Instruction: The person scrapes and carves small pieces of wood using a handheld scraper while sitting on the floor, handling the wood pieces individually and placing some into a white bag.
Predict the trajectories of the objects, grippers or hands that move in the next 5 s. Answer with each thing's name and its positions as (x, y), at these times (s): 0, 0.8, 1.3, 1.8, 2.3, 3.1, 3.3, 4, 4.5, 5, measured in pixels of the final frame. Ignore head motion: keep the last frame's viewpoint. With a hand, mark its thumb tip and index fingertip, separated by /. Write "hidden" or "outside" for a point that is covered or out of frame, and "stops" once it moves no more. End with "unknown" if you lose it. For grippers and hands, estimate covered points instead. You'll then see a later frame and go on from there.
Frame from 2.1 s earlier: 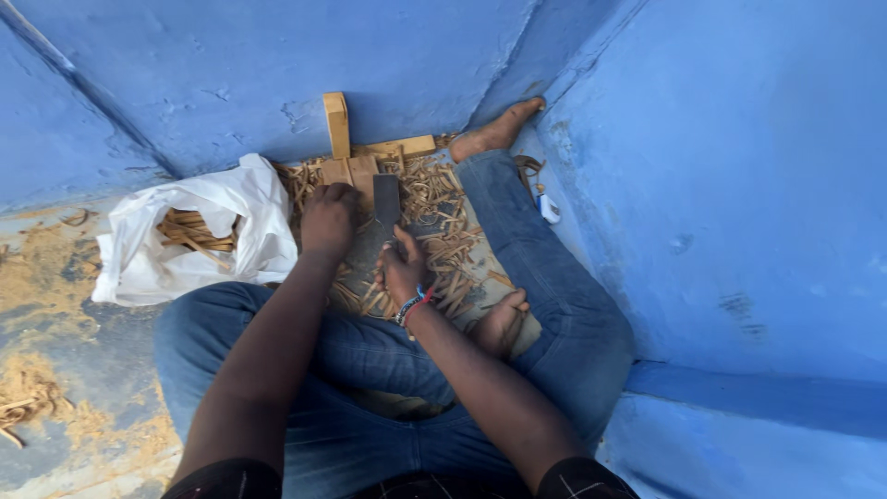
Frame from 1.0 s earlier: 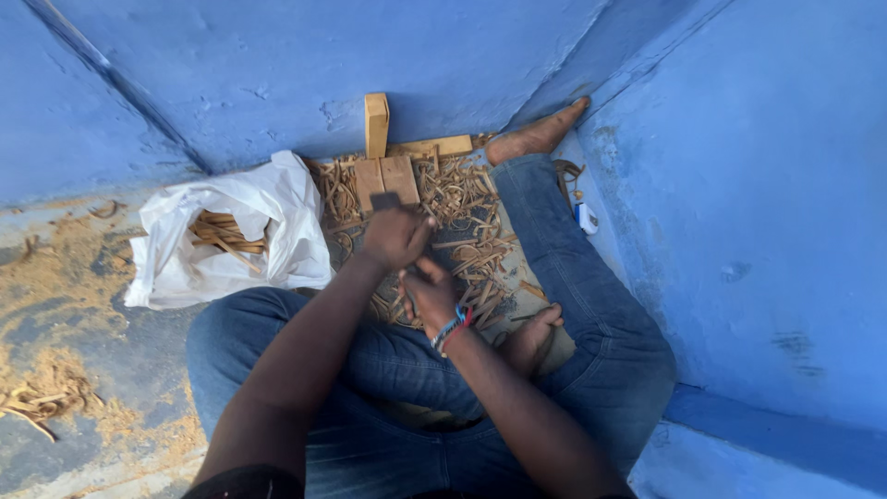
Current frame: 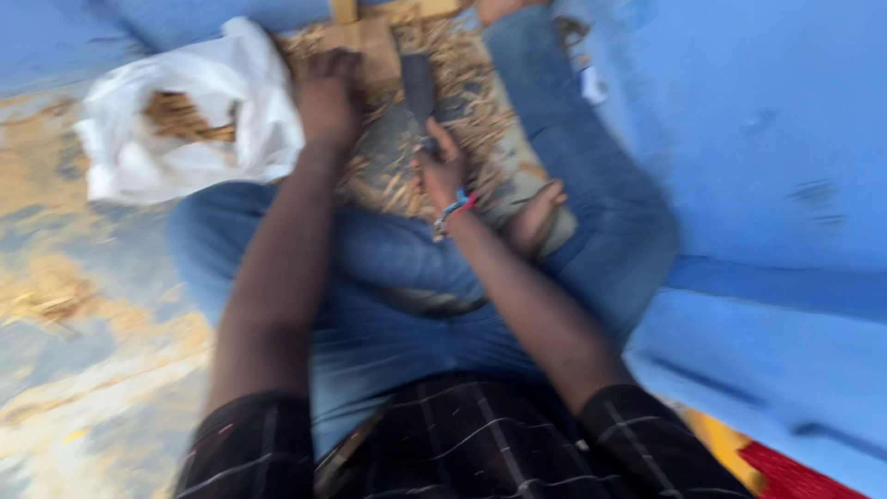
flat metal hand scraper: (419, 100) (406, 113) (382, 113) (377, 83) (464, 87) (449, 75) (459, 77) (525, 92) (490, 109) (465, 129)
thin pale wood stick: (351, 41) (351, 41) (351, 41) (343, 55) (384, 110) (244, 119) (240, 121) (225, 128) (215, 133) (215, 133)
thin brown wood stick: (438, 231) (438, 231) (438, 231) (438, 231) (438, 231) (438, 231) (438, 231) (447, 242) (437, 168) (351, 79)
left hand: (354, 91)/(357, 58) (354, 95)/(360, 81) (353, 88)/(323, 44) (348, 88)/(336, 47) (363, 65)/(373, 70) (267, 114)/(258, 91) (190, 94)/(177, 81) (434, 237)/(430, 203) (405, 152)/(412, 152) (341, 61)/(349, 62)
right hand: (418, 155)/(429, 123) (411, 161)/(416, 130) (395, 158)/(396, 133) (389, 126)/(393, 101) (466, 133)/(468, 105) (465, 122)/(464, 94) (466, 130)/(470, 99) (530, 146)/(534, 114) (501, 162)/(499, 134) (478, 172)/(476, 149)

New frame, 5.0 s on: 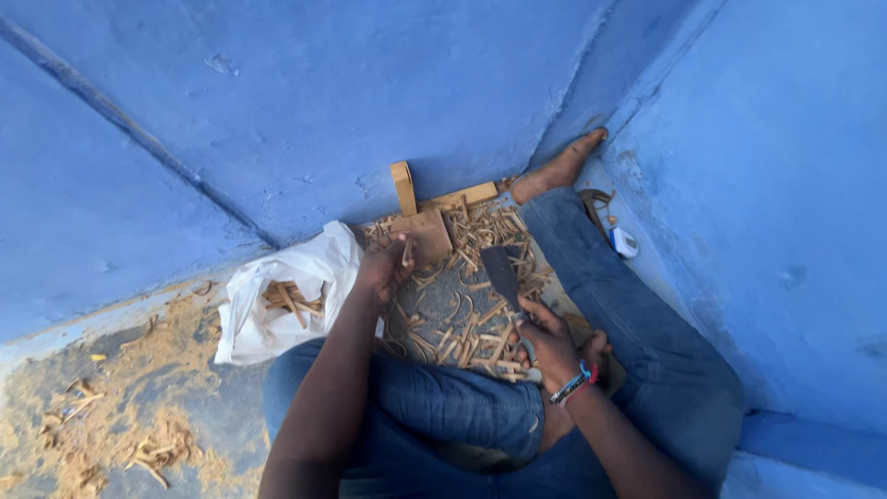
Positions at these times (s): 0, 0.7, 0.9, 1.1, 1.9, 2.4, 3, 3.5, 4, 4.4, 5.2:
flat metal hand scraper: (504, 283) (487, 285) (485, 288) (485, 290) (481, 269) (458, 292) (444, 275) (449, 246) (483, 290) (480, 281) (456, 288)
thin brown wood stick: (406, 251) (417, 244) (417, 243) (416, 223) (424, 228) (429, 228) (429, 228) (429, 228) (429, 228) (425, 226) (433, 239)
left hand: (402, 234)/(408, 234) (410, 237)/(414, 233) (410, 235)/(414, 233) (403, 231)/(400, 226) (427, 256)/(426, 251) (456, 279)/(455, 283) (481, 284)/(473, 289) (469, 244)/(469, 254) (478, 276)/(479, 263) (446, 253)/(445, 242) (490, 304)/(487, 303)
right hand: (518, 322)/(517, 299) (504, 330)/(503, 305) (503, 332)/(502, 307) (503, 334)/(501, 308) (492, 312)/(495, 287) (463, 339)/(471, 307) (455, 325)/(452, 320) (457, 293)/(458, 272) (479, 332)/(485, 304) (480, 326)/(489, 296) (465, 341)/(466, 324)

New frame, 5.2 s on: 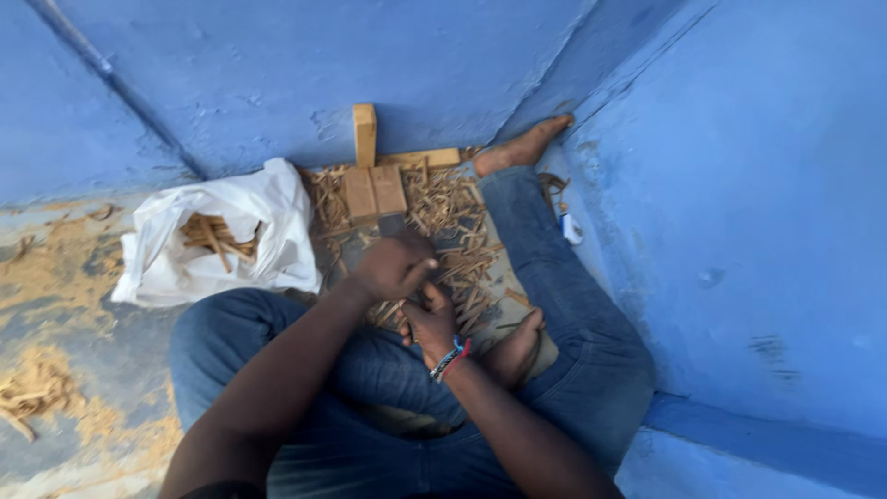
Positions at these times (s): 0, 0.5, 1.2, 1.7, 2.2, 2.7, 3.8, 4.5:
flat metal hand scraper: (396, 247) (391, 243) (387, 226) (406, 230) (408, 230) (397, 238) (381, 246) (381, 223)
left hand: (431, 266)/(427, 265) (430, 246)/(417, 259) (421, 212)/(413, 226) (411, 205)/(405, 205) (365, 225)/(375, 206) (361, 214)/(367, 205) (421, 251)/(412, 261) (421, 221)/(410, 234)
right hand: (400, 301)/(401, 284) (400, 292)/(397, 285) (390, 259)/(387, 254) (404, 250)/(411, 228) (405, 269)/(413, 247) (404, 277)/(408, 256) (384, 299)/(381, 294) (390, 267)/(388, 263)

